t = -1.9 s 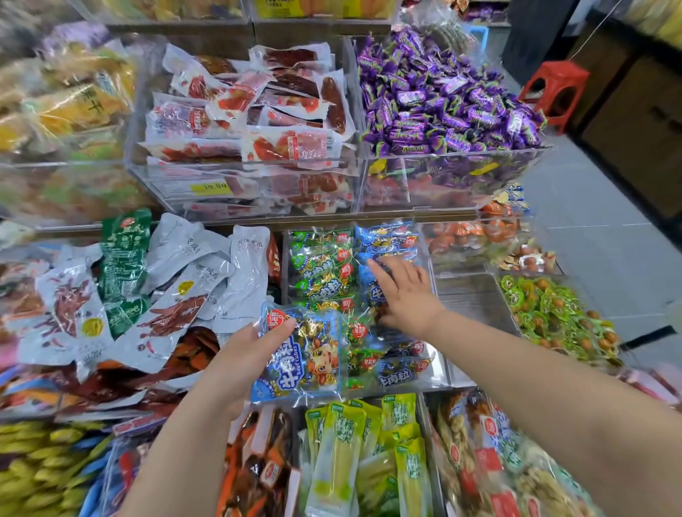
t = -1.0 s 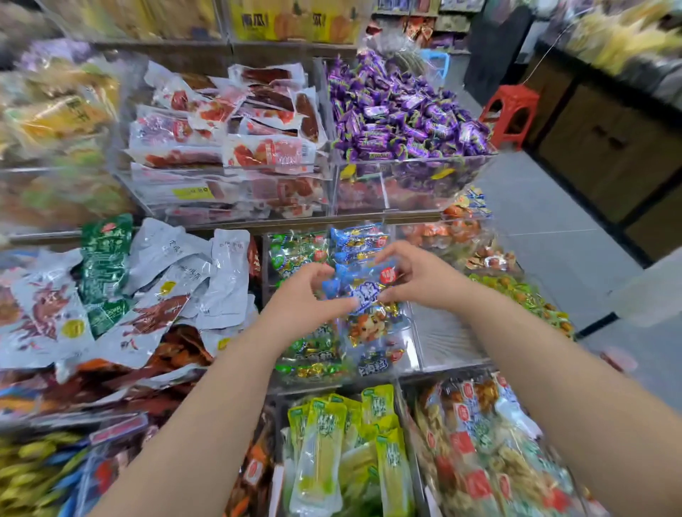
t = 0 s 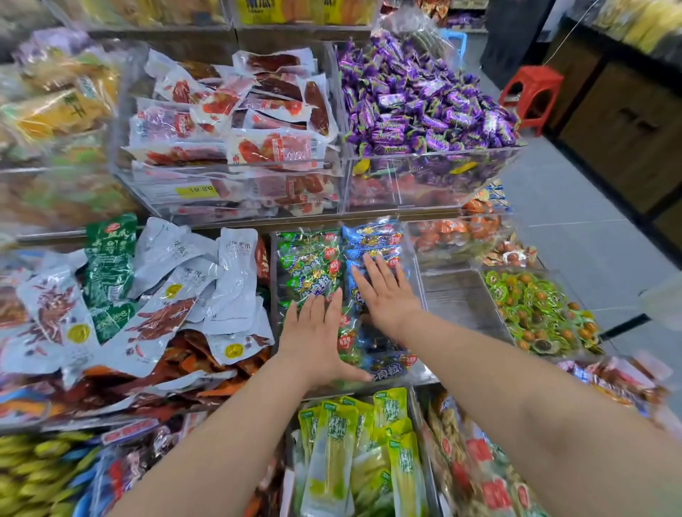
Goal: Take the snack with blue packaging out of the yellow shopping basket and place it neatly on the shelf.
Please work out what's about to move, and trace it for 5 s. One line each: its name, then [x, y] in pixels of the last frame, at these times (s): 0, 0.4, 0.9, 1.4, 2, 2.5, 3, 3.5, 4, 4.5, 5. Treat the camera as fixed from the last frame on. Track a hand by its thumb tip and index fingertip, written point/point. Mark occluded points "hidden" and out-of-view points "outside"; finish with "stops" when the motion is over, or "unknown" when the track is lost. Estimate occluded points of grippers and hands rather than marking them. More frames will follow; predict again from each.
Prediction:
left hand: [372, 374]/[335, 284] [372, 360]/[335, 278] [417, 359]/[406, 336] outside outside outside outside outside outside outside outside
right hand: [371, 301]/[358, 261] [371, 317]/[355, 266] [426, 336]/[415, 325] outside outside outside outside outside outside outside outside

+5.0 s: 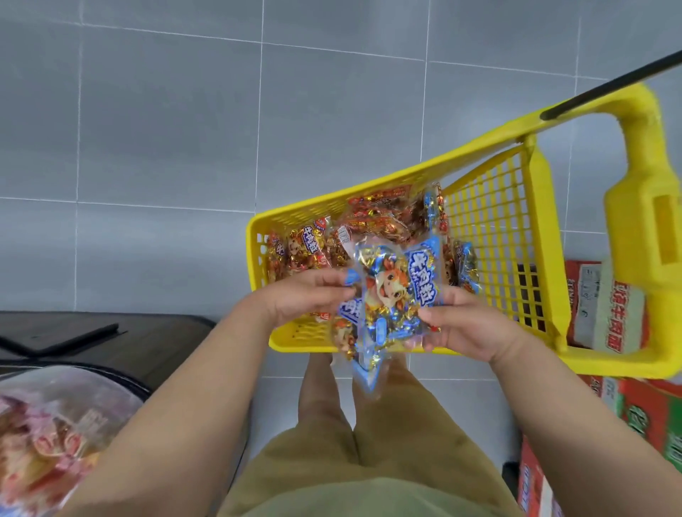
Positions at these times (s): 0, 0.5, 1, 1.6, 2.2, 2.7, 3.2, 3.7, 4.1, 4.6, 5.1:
blue snack packet: [396, 286] [372, 333] [372, 303] [347, 292] [289, 321] outside outside outside outside outside outside
blue snack packet: [360, 325] [329, 288] [358, 287] [343, 282] [283, 324] outside outside outside outside outside outside
blue snack packet: [434, 211] [434, 211] [434, 211] [438, 206] [375, 267] outside outside hidden hidden hidden hidden
left hand: [353, 292]/[364, 290] [320, 261]/[332, 263] [359, 282]/[348, 263] [347, 281]/[335, 269] [285, 327]/[280, 322] outside outside outside outside outside outside
right hand: [407, 333]/[401, 310] [390, 325]/[388, 310] [369, 249]/[376, 260] [441, 233]/[443, 221] [400, 267]/[396, 251] outside outside outside outside outside outside

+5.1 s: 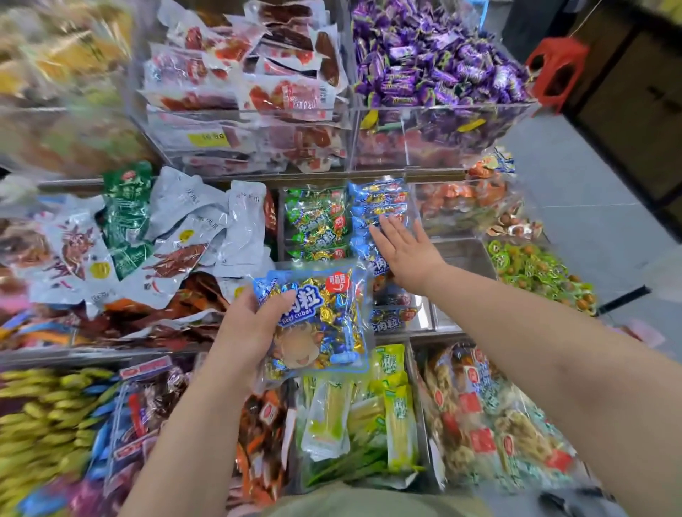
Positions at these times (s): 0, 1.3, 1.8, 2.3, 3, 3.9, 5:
blue snack packet: [317, 323] [358, 296] [311, 279] [326, 286] [374, 274] [401, 273] [392, 288]
blue snack packet: [313, 318] [362, 293] [391, 276] [382, 276] hidden [379, 251] [379, 251]
left hand: [289, 290]/[289, 290] [346, 241]/[329, 253] [292, 238]/[292, 255] [313, 242]/[315, 258] [355, 238]/[364, 245] [374, 316]/[353, 267] [389, 303]/[386, 240]
right hand: [399, 263]/[374, 221] [375, 292]/[382, 252] [408, 270]/[423, 244] [394, 275]/[394, 236] [420, 248]/[406, 237] [422, 262]/[418, 245] [398, 293]/[399, 285]

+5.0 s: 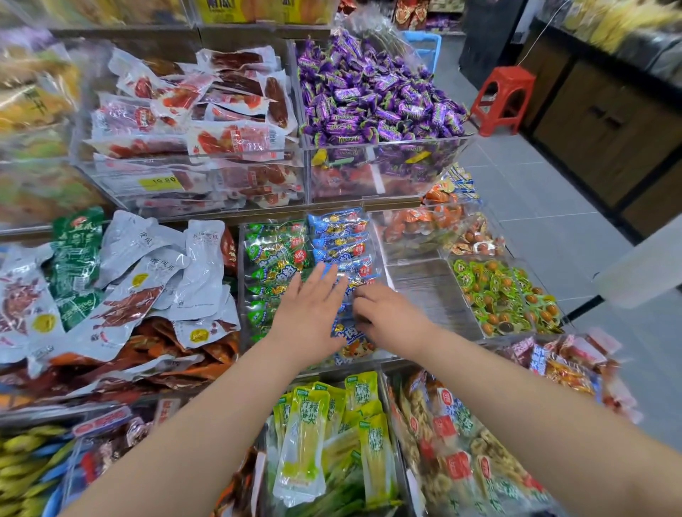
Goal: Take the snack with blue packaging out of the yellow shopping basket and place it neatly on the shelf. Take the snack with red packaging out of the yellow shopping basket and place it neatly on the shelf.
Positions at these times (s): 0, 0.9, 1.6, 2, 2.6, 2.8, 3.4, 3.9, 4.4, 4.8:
left hand: [351, 334]/[344, 271] [353, 335]/[334, 260] [355, 339]/[330, 259] [349, 331]/[357, 337] outside outside outside outside outside outside
right hand: [360, 323]/[361, 314] [354, 344]/[348, 275] [359, 346]/[346, 267] [422, 353]/[420, 345] outside outside outside outside outside outside

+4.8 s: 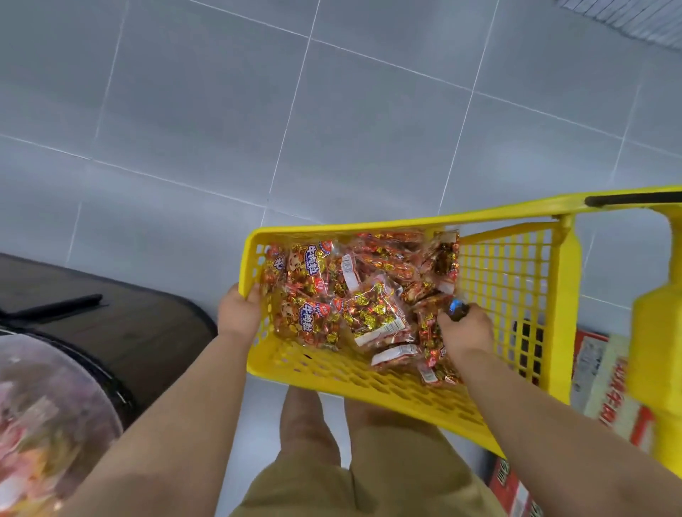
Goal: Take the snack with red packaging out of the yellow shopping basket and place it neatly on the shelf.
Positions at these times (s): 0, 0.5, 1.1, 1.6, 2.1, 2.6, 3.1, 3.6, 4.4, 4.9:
blue snack packet: [456, 309] [474, 316] [292, 337] [275, 331] [298, 339] [307, 329] [296, 341] [115, 503] outside outside
red snack packet: [374, 311] [374, 311] [365, 312] [354, 332] [336, 341] [329, 324] [317, 329] [165, 451] outside outside
red snack packet: [432, 330] [432, 330] [432, 330] [432, 330] [432, 330] [433, 327] [434, 333] [215, 474] outside outside
left hand: [254, 284]/[258, 295] [257, 285]/[235, 282] [291, 322]/[292, 310] [273, 315]/[275, 302] [330, 335]/[309, 306] [327, 320]/[317, 313] [315, 329]/[307, 315] [141, 477]/[143, 458] outside outside
right hand: [439, 314]/[463, 315] [468, 323]/[481, 334] [375, 309]/[398, 292] [365, 333]/[382, 334] [405, 310]/[409, 306] [412, 321]/[442, 325] [424, 329]/[442, 299] [249, 393]/[253, 337] outside outside

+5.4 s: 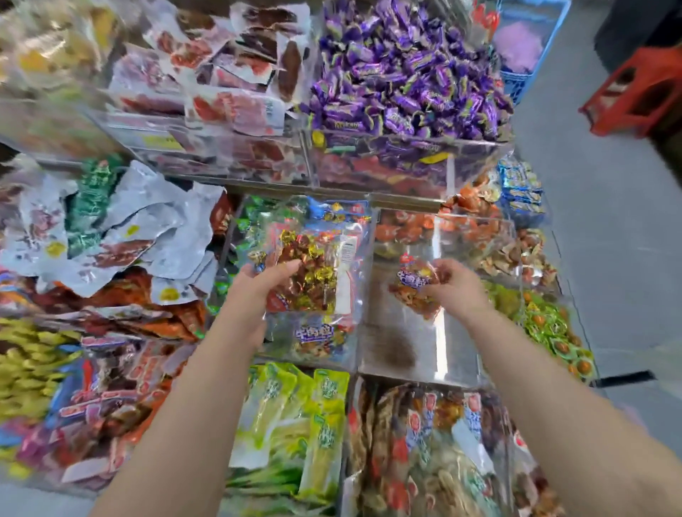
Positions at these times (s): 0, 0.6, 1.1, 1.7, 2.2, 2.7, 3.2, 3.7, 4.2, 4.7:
blue snack packet: [288, 269] [290, 259] [292, 258] [322, 262] [310, 270] [342, 262] [319, 271] [322, 267] [329, 267] [332, 306]
red snack packet: [311, 272] [306, 260] [313, 257] [384, 254] [344, 262] [369, 295] [398, 271] [402, 262] stops
red snack packet: [418, 286] [402, 258] [403, 254] [403, 249] stops
left hand: [298, 260]/[273, 255] [297, 244]/[273, 249] [302, 242]/[274, 243] [344, 234]/[319, 235] [329, 226]/[331, 242] [370, 256]/[340, 243] [314, 240]/[284, 246] [317, 237]/[295, 249] [311, 236]/[309, 249] [280, 268]/[280, 262]
right hand: [418, 290]/[423, 267] [395, 266]/[434, 262] [418, 261]/[430, 262] [387, 262]/[394, 245] [349, 306]/[338, 274] [373, 299]/[386, 252] [406, 278]/[405, 263] [409, 262]/[429, 259] [426, 268]/[437, 268] [359, 311]/[354, 291]

